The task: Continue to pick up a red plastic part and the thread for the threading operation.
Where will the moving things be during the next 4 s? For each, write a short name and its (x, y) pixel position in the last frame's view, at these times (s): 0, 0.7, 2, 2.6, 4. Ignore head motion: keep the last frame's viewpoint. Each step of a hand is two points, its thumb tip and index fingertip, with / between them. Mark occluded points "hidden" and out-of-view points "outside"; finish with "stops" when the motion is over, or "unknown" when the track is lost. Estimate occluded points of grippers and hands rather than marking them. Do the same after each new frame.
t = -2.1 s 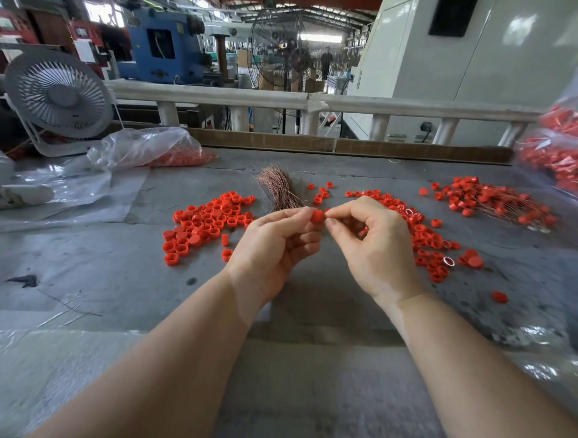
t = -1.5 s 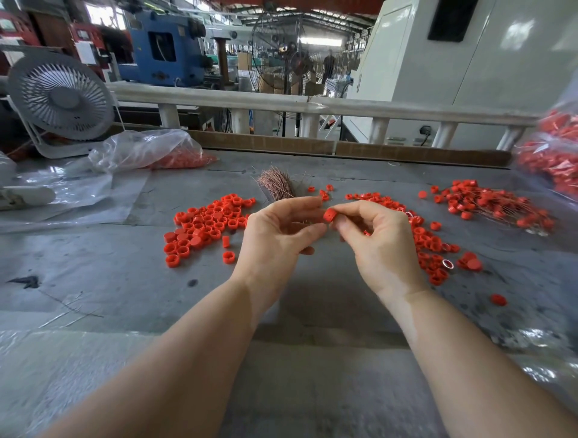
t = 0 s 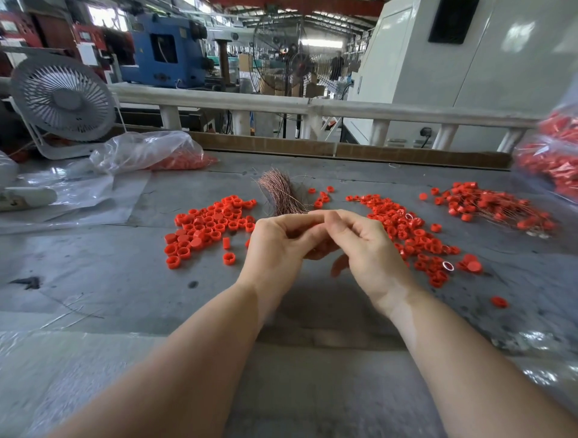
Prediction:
left hand: (331, 224)/(342, 217) (330, 229)/(340, 234) (333, 232)/(344, 227) (321, 218)/(327, 214) (322, 212)/(343, 220)
right hand: (326, 212)/(303, 218) (320, 219)/(304, 244) (319, 223)/(304, 226) (352, 202)/(333, 214) (332, 202)/(306, 220)

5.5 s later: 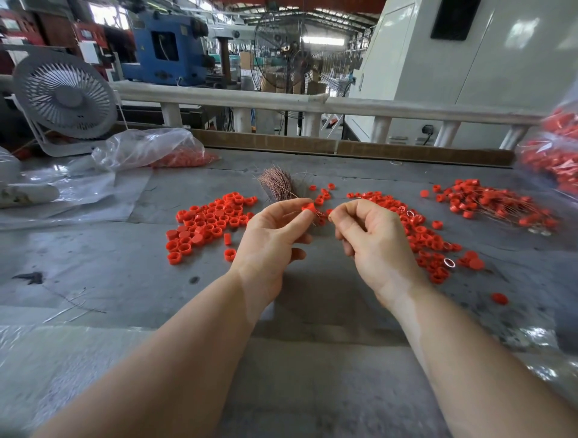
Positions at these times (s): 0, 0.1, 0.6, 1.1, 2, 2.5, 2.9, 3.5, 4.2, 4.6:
red plastic cap: (309, 209) (307, 209) (293, 207) (300, 217) hidden hidden hidden (279, 231) hidden hidden
thin copper wire thread: (322, 217) (321, 217) (314, 214) (343, 215) (416, 285) hidden hidden hidden hidden hidden
thin copper wire thread: hidden hidden hidden hidden hidden hidden hidden (318, 216) (305, 227) (306, 234)
left hand: (313, 211)/(318, 202) (310, 211)/(315, 202) (298, 206)/(297, 201) (295, 210)/(288, 205) (301, 223)/(298, 214) (293, 223)/(294, 213) (280, 235)/(279, 206) (281, 224)/(281, 208) (295, 228)/(313, 226) (297, 232)/(298, 225)
right hand: (331, 208)/(330, 224) (328, 210)/(329, 224) (328, 220)/(323, 219) (353, 215)/(344, 214) (476, 239)/(475, 214) (424, 205)/(405, 187) (330, 232)/(308, 206) (332, 222)/(325, 218) (311, 233)/(302, 231) (318, 238)/(312, 234)

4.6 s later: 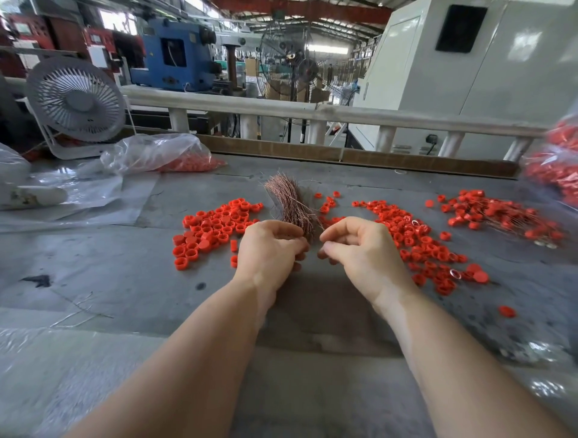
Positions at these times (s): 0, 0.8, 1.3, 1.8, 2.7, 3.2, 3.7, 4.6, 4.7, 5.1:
thin copper wire thread: (313, 243) (325, 222) (324, 219) (315, 225) hidden hidden (326, 226) (329, 220) (326, 222) (319, 224)
left hand: (304, 240)/(305, 233) (320, 222)/(324, 213) (321, 223)/(327, 215) (310, 211)/(315, 212) (258, 186)/(260, 184) (258, 194)/(261, 195) (316, 222)/(319, 223) (277, 219)/(280, 221) (280, 217)/(284, 219) (301, 218)/(301, 220)
right hand: (325, 246)/(319, 243) (324, 224)/(319, 225) (320, 224)/(314, 225) (317, 229)/(311, 227) (355, 252)/(338, 241) (360, 242)/(344, 223) (334, 214)/(329, 221) (392, 195)/(389, 200) (389, 204)/(394, 198) (345, 218)/(333, 200)

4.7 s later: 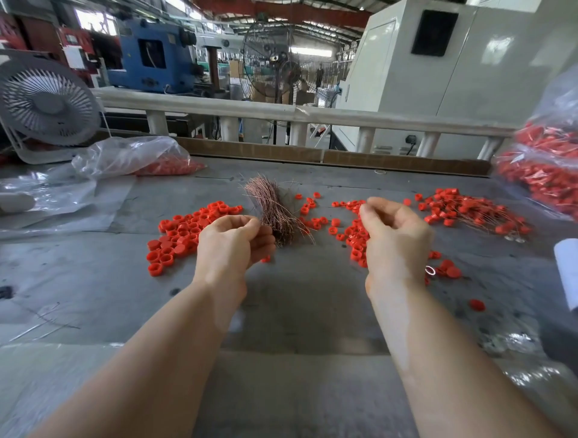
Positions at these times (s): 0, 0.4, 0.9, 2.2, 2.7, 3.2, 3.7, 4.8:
red plastic cap: (257, 251) (257, 251) (257, 251) (257, 251) (265, 251) (287, 235) (284, 232) (289, 228)
thin copper wire thread: (303, 223) (296, 225) (289, 233) (300, 231) stops
left hand: (257, 219)/(260, 221) (277, 219)/(277, 222) (283, 223)/(283, 225) (248, 233)/(254, 226) (268, 243)/(265, 238) (295, 243)/(288, 237) (287, 233)/(295, 225) (290, 238)/(298, 223)
right hand: (363, 203)/(367, 198) (320, 219)/(308, 201) (297, 238)/(289, 232) (310, 232)/(302, 235) (308, 234)/(300, 236) (310, 234)/(302, 235) (312, 230)/(300, 229) (310, 228)/(299, 230)

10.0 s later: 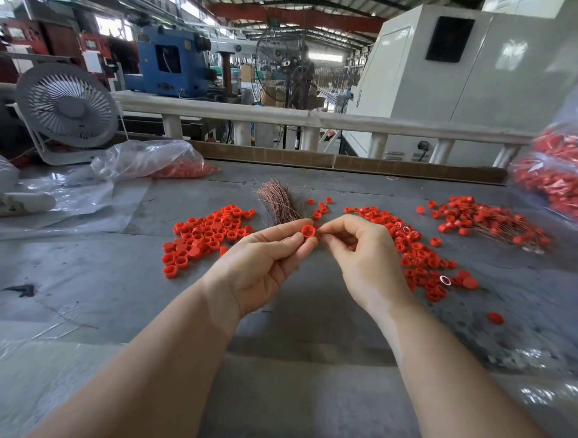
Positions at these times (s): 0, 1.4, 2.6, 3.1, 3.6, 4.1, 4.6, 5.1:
thin copper wire thread: (317, 235) (312, 245) (326, 287) (330, 286) (330, 284) (328, 277) stops
small red plastic insert: hidden hidden (360, 262) (360, 262) (353, 263) (334, 251) (329, 240) (324, 239)
left hand: (304, 241)/(318, 227) (300, 232)/(314, 221) (307, 243)/(314, 240) (308, 241)/(317, 237) (308, 242)/(317, 237) (309, 244)/(319, 240) (308, 244)/(318, 239) (306, 241)/(315, 234)
right hand: (319, 233)/(314, 235) (306, 242)/(304, 243) (383, 267)/(374, 257) (379, 256)/(357, 247) (364, 266)/(350, 254) (336, 247)/(331, 246) (327, 233)/(327, 244) (324, 236)/(319, 229)

